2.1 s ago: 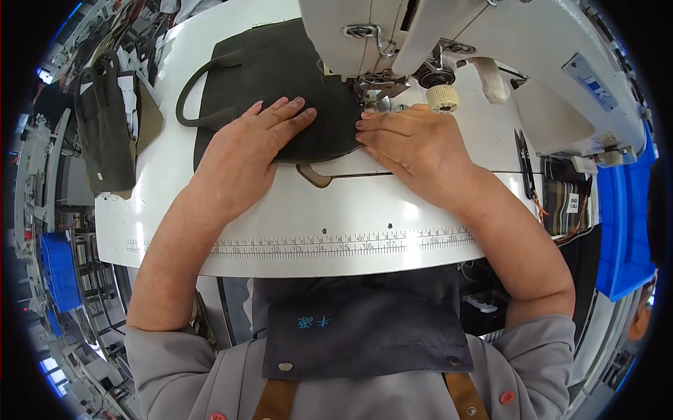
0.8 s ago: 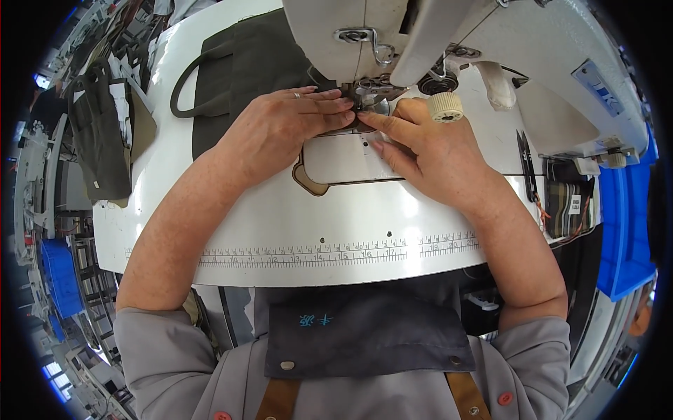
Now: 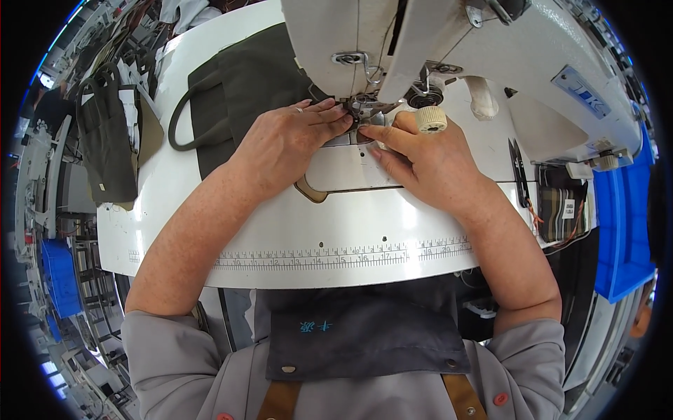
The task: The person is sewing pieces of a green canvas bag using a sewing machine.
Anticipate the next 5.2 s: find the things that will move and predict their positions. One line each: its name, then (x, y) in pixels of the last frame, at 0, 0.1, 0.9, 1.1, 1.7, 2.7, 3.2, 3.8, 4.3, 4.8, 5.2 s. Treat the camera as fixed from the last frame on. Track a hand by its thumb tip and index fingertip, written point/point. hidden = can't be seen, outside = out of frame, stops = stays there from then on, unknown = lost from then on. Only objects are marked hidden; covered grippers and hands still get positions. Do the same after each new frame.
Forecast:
dark green canvas bag panel with handle: (258, 97) (248, 104) (238, 120) (239, 148) (271, 202) (292, 196) (275, 206) (276, 196) (273, 192) stops
left hand: (308, 136)/(346, 116) (310, 141)/(345, 118) (312, 142)/(340, 115) (324, 153)/(341, 120) (344, 167)/(350, 128) (345, 241)/(343, 162) (338, 235)/(353, 199) (319, 226)/(335, 209) (311, 216)/(323, 213) (314, 221)/(326, 214) (330, 202)/(355, 174)
right hand: (377, 152)/(370, 135) (377, 152)/(370, 134) (376, 149)/(367, 130) (375, 148)/(370, 130) (379, 147)/(370, 131) (358, 148)/(352, 133) (382, 154)/(378, 144) (381, 189)/(371, 175) (376, 193)/(367, 174) (369, 208)/(363, 184) (371, 226)/(366, 192)

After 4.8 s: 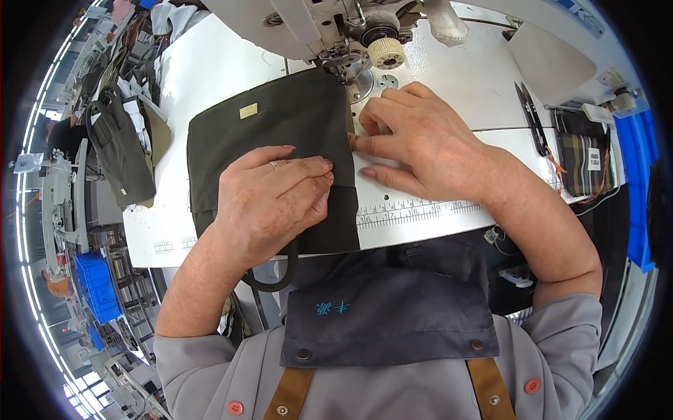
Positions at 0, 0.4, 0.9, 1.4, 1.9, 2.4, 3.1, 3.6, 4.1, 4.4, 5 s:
dark green canvas bag panel with handle: (273, 163) (274, 166) (274, 168) (276, 169) (278, 166) (277, 150) (274, 127) (266, 106) (258, 93) (253, 97) (235, 137)
left hand: (315, 189)/(324, 180) (331, 169)/(352, 137) (334, 165)/(349, 135) (340, 166)/(355, 134) (351, 181)/(354, 157) (351, 152)/(354, 127) (345, 164)/(343, 121) (337, 135)/(341, 96) (328, 102)/(329, 78) (318, 104)/(315, 81) (317, 183)/(304, 111)
right hand: (372, 169)/(363, 147) (375, 188)/(367, 154) (376, 196)/(367, 157) (390, 184)/(380, 152) (385, 162)/(373, 145) (381, 144)/(367, 118) (384, 148)/(367, 112) (383, 151)/(367, 111) (384, 150)/(368, 110) (375, 145)/(365, 112) (361, 149)/(351, 116)

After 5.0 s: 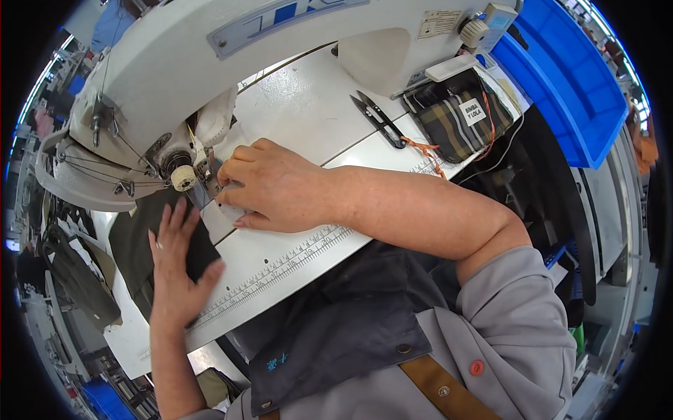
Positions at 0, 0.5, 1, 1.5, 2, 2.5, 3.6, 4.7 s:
dark green canvas bag panel with handle: (160, 247) (191, 281) (145, 367) (216, 399) (208, 387) (208, 387) (208, 387) hidden
dark green canvas bag panel with handle: (82, 283) (82, 283) (82, 283) (82, 283) (82, 283) (94, 279) (73, 307) (203, 265)
left hand: (225, 264)/(193, 211) (245, 357)/(204, 338) outside outside (141, 383)/(137, 385) (76, 240)/(58, 240) (34, 305)/(33, 305) (193, 231)/(176, 204)
right hand: (243, 225)/(224, 202) (254, 208)/(235, 190) (268, 159)/(245, 151) (275, 149)/(254, 139) (281, 171)/(253, 164) (286, 195)/(253, 182) (259, 213)/(241, 198) (259, 225)/(238, 208)

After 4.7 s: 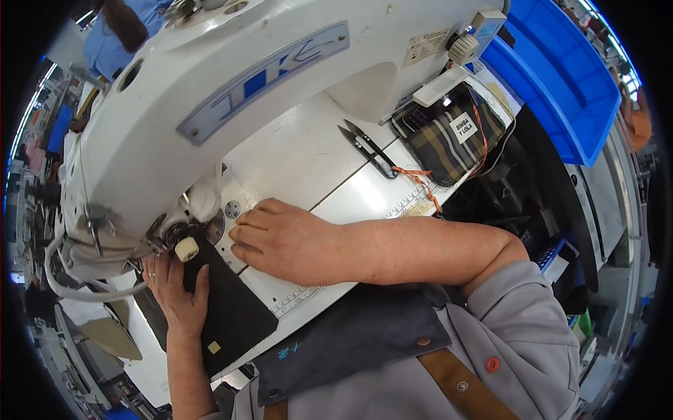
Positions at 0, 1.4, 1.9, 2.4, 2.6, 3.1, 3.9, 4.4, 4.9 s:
dark green canvas bag panel with handle: (216, 304) (210, 299) (207, 293) (203, 284) (203, 283) (199, 278) (192, 278) (187, 284) (192, 280)
left hand: (200, 268)/(179, 245) (222, 250)/(211, 236) (221, 244)/(207, 219) (216, 235)/(205, 214) (216, 234)/(202, 214) (225, 242)/(206, 217) (243, 265)/(206, 250) (213, 269)/(204, 269) (218, 262)/(217, 243)
right hand: (263, 261)/(241, 247) (248, 246)/(227, 232) (248, 245)/(226, 228) (247, 243)/(224, 223) (245, 242)/(223, 221) (243, 241)/(224, 218) (249, 242)/(233, 232) (246, 254)/(232, 243) (253, 255)/(243, 244)

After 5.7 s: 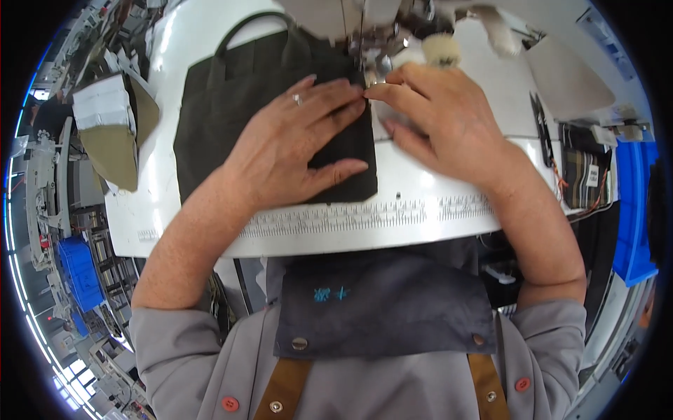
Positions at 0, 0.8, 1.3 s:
left hand: (347, 160)/(362, 102) (332, 199)/(360, 147) (332, 161)/(343, 145)

